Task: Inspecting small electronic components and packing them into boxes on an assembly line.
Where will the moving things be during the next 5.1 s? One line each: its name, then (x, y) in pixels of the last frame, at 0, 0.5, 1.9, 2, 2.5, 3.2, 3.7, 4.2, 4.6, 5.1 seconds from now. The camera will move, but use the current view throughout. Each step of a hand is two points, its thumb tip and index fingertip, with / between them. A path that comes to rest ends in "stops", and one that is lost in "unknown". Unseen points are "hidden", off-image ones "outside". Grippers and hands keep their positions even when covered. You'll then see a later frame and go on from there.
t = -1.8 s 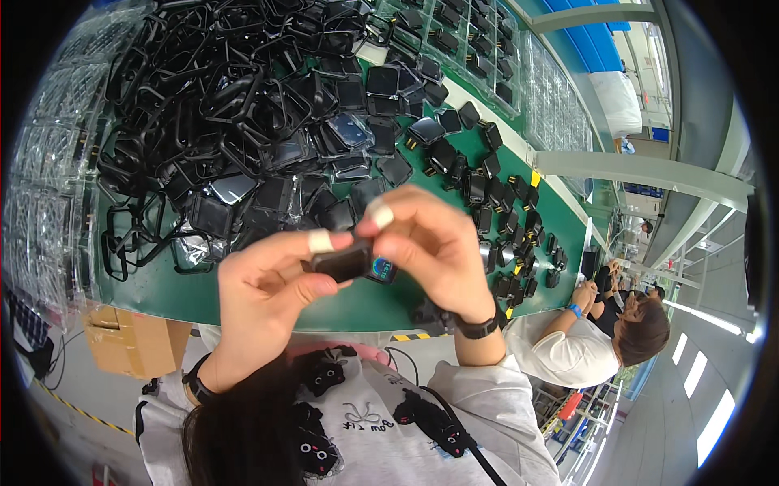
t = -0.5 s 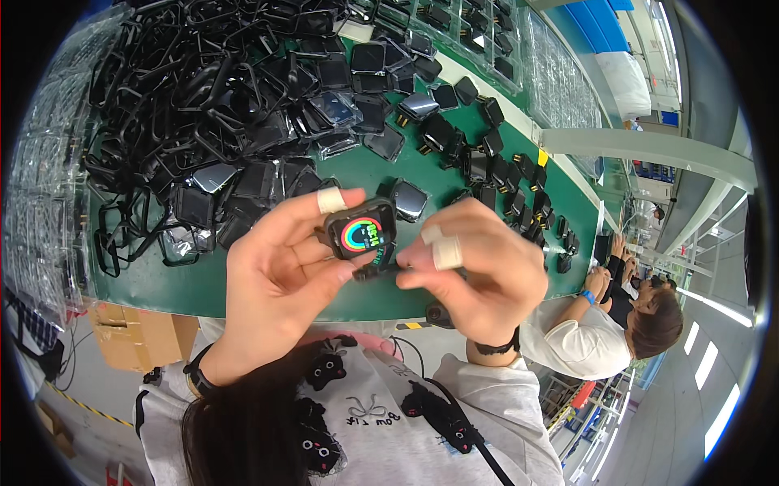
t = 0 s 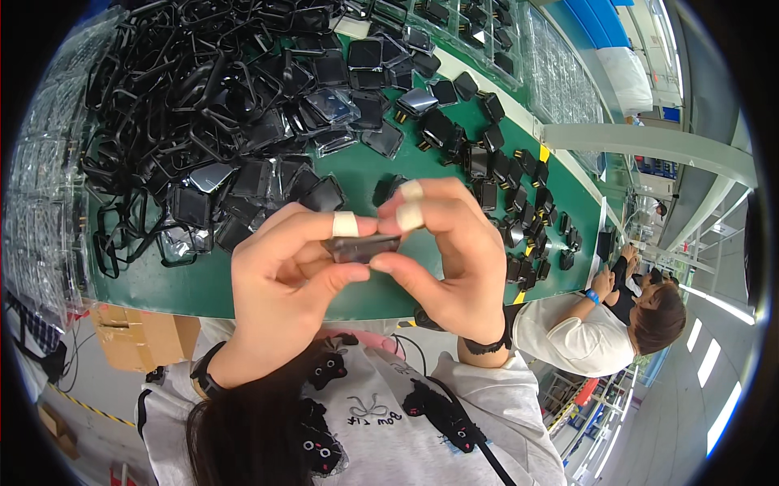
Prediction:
smartwatch body: (365, 249) (367, 283) (384, 212) stops
smartwatch body: hidden (469, 205) (252, 204) (263, 200) (325, 232) (258, 177) (332, 205) (366, 236) (365, 258) (368, 281)
dark square screen cover: (365, 244) (367, 279) (388, 219) stops
dark square screen cover: hidden hidden hidden hidden hidden (316, 139) (366, 247) (368, 238) (365, 253) (367, 277)
black plastic watch frame: hidden hidden (304, 74) (300, 87) (333, 220) (261, 178) (332, 206) (366, 236) (365, 258) (367, 281)
left hand: (353, 271)/(364, 222) (353, 287)/(347, 276) (230, 220)/(253, 162) (231, 212)/(256, 156) (316, 258)/(325, 198) (265, 212)/(239, 144) (331, 248)/(316, 163) (360, 274)/(360, 195) (355, 269)/(363, 217) (361, 283)/(357, 268)
right hand: (377, 258)/(393, 227) (365, 296)/(384, 267) (307, 79)/(315, 57) (325, 118)/(333, 99) (362, 220)/(360, 185) (394, 139)/(353, 106) (391, 244)/(385, 223) (377, 254)/(392, 208) (373, 277)/(388, 238) (362, 303)/(384, 267)

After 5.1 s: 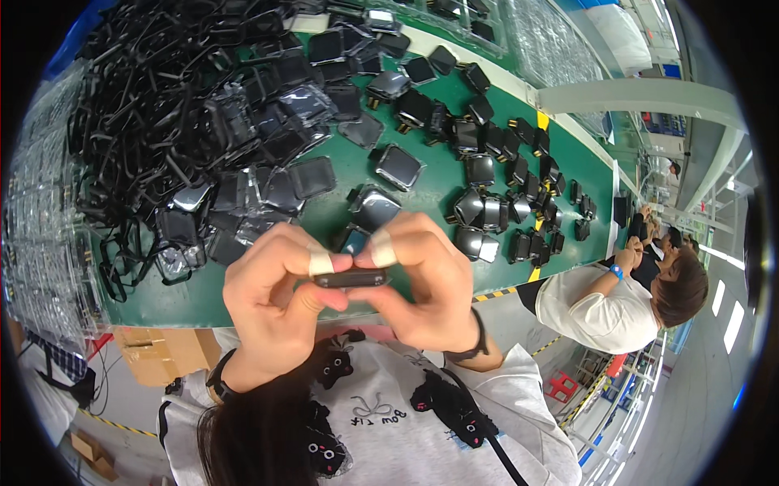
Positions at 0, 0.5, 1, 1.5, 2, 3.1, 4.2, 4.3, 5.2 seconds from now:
smartwatch body: (351, 278) (360, 244) (349, 250) stops
smartwatch body: (469, 204) (472, 202) (388, 241) (393, 274) (202, 252) (280, 204) (187, 201) (187, 196) (238, 168)
dark square screen cover: (351, 275) (361, 244) (348, 249) (348, 249) (348, 249) (348, 249) (348, 249) (348, 249) hidden
dark square screen cover: hidden hidden hidden hidden hidden hidden (321, 78) (319, 85) (317, 212)
black plastic watch frame: (351, 278) (361, 244) (348, 249) (348, 249) (348, 249) (348, 249) (348, 249) (348, 249) hidden
black plastic watch frame: hidden hidden hidden hidden hidden (315, 195) (211, 194) (211, 189) (266, 163)
left hand: (344, 282)/(337, 267) (324, 251)/(324, 225) (306, 236)/(302, 190) (333, 264)/(337, 210) (227, 267)/(212, 205) (300, 228)/(300, 156) (205, 227)/(187, 175) (208, 223)/(188, 170) (266, 222)/(218, 146)
right hand: (349, 301)/(365, 262) (457, 213)/(469, 181) (399, 252)/(400, 199) (415, 268)/(416, 234) (273, 149)/(259, 119) (330, 191)/(325, 166) (339, 104)/(320, 65) (335, 108)/(319, 63) (342, 241)/(325, 167)

